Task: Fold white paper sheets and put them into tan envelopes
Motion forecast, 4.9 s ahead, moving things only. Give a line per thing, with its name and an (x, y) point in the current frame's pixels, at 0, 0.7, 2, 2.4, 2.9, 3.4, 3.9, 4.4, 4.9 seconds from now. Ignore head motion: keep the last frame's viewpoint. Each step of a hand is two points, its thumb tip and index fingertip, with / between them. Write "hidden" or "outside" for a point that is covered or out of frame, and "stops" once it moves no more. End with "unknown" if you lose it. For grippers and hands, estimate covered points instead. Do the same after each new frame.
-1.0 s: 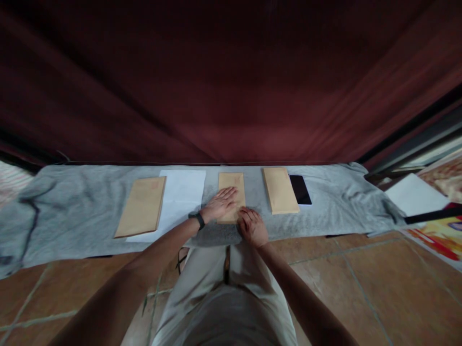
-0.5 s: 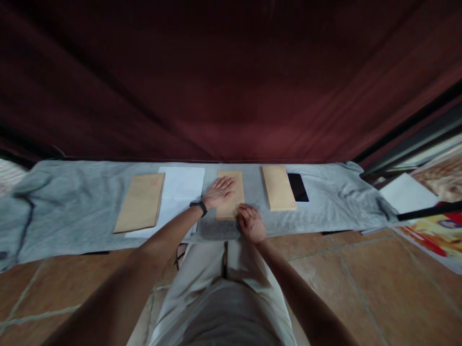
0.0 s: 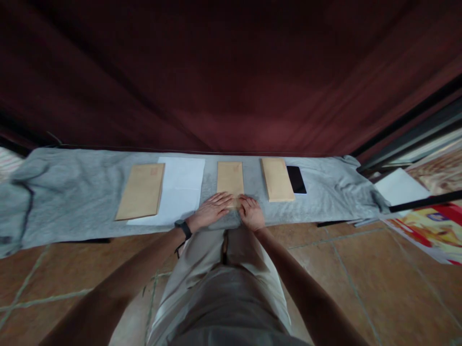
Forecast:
left hand: (228, 211)/(234, 201) (225, 209)/(230, 205) (226, 206)/(230, 203) (225, 206)/(229, 204) (224, 208)/(230, 203) (225, 213)/(230, 205) (225, 214)/(230, 206) (225, 209)/(228, 203) (235, 174)/(239, 165)
right hand: (241, 208)/(237, 201) (239, 207)/(236, 205) (227, 222)/(224, 210) (227, 221)/(225, 209) (228, 220)/(226, 209) (227, 220)/(227, 208) (228, 219)/(227, 208) (237, 218)/(235, 207) (238, 217)/(234, 206)

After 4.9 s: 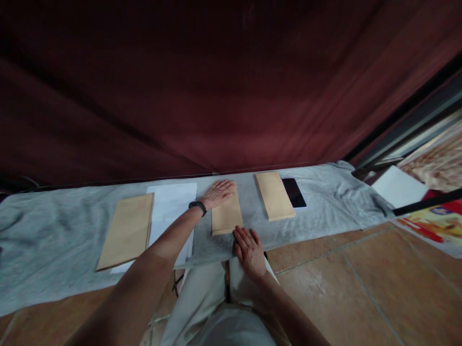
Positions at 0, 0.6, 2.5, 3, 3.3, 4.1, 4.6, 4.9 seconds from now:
left hand: (231, 195)/(234, 185) (233, 205)/(238, 195) unknown
right hand: (238, 245)/(233, 232) (238, 246)/(233, 232) (228, 244)/(225, 231) (242, 225)/(242, 231) unknown

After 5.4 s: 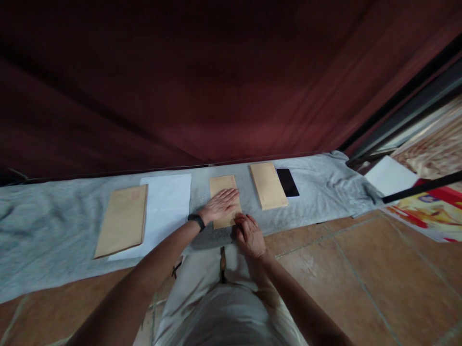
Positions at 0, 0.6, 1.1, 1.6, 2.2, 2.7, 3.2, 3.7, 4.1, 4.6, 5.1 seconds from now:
left hand: (235, 207)/(239, 196) (236, 227)/(243, 214) (239, 244)/(240, 222) (238, 244)/(239, 223) (238, 242)/(238, 222) (233, 234)/(238, 218) (233, 218)/(237, 202) (240, 198)/(238, 184) (239, 191)/(236, 179) (234, 190)/(229, 179) (228, 192)/(221, 181)
right hand: (239, 231)/(234, 222) (242, 230)/(236, 222) (239, 230)/(235, 217) (236, 223)/(230, 214) (234, 211)/(232, 201) (238, 234)/(233, 219) stops

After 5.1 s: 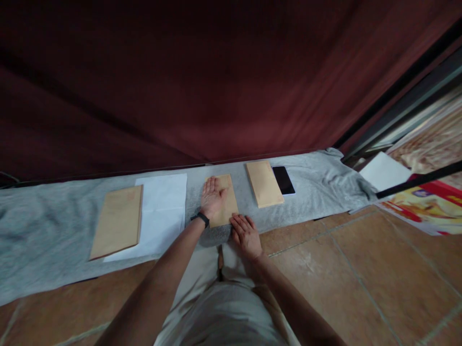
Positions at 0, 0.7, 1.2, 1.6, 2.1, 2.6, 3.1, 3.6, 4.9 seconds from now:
tan paper envelope: (222, 199) (220, 199) (220, 195) (201, 190) (213, 198) (218, 199) stops
left hand: (224, 191)/(217, 180) (227, 228)/(231, 214) (226, 220)/(228, 207) (207, 203)/(206, 202) (222, 219)/(219, 216) (225, 227)/(225, 226) (224, 230)/(227, 218) (220, 214)/(223, 207) (227, 194)/(227, 183)
right hand: (235, 231)/(229, 220) (240, 227)/(235, 214) (238, 211)/(233, 208) (234, 213)/(228, 204) (240, 222)/(233, 211) (238, 222)/(232, 213) (236, 220)/(230, 214) (233, 217)/(227, 211) (231, 218)/(226, 211)

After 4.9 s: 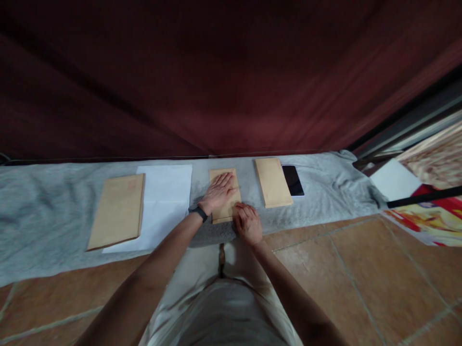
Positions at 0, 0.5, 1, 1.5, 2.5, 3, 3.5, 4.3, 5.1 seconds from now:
left hand: (234, 191)/(234, 178) (236, 192)/(237, 180) (236, 191)/(236, 179) (234, 218)/(236, 205) (226, 239)/(228, 220) (229, 243)/(228, 222) (220, 241)/(228, 221) (221, 241)/(227, 222) (219, 220)/(214, 206)
right hand: (237, 216)/(232, 208) (236, 216)/(232, 209) (237, 216)/(232, 209) (237, 216)/(232, 208) (231, 235)/(227, 221) (239, 233)/(237, 219) (230, 237)/(227, 222) (232, 237)/(228, 222) (241, 229)/(239, 217)

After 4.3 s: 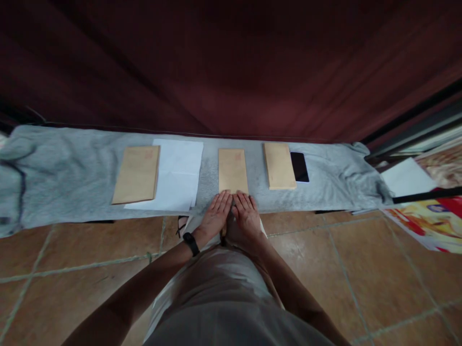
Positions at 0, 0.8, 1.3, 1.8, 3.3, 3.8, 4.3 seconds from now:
tan paper envelope: (232, 171) (232, 172) (240, 165) (240, 176) (235, 176) stops
left hand: (225, 212)/(232, 197) (225, 194)/(220, 182) (235, 189)/(231, 178) (236, 196)/(233, 185) (245, 169)/(245, 157) (246, 180)/(250, 169) (245, 198)/(251, 187)
right hand: (235, 210)/(233, 197) (244, 204)/(243, 194) (246, 194)/(242, 189) (242, 197)/(239, 201) (240, 209)/(237, 196) (240, 209)/(237, 197) (239, 209)/(236, 200)

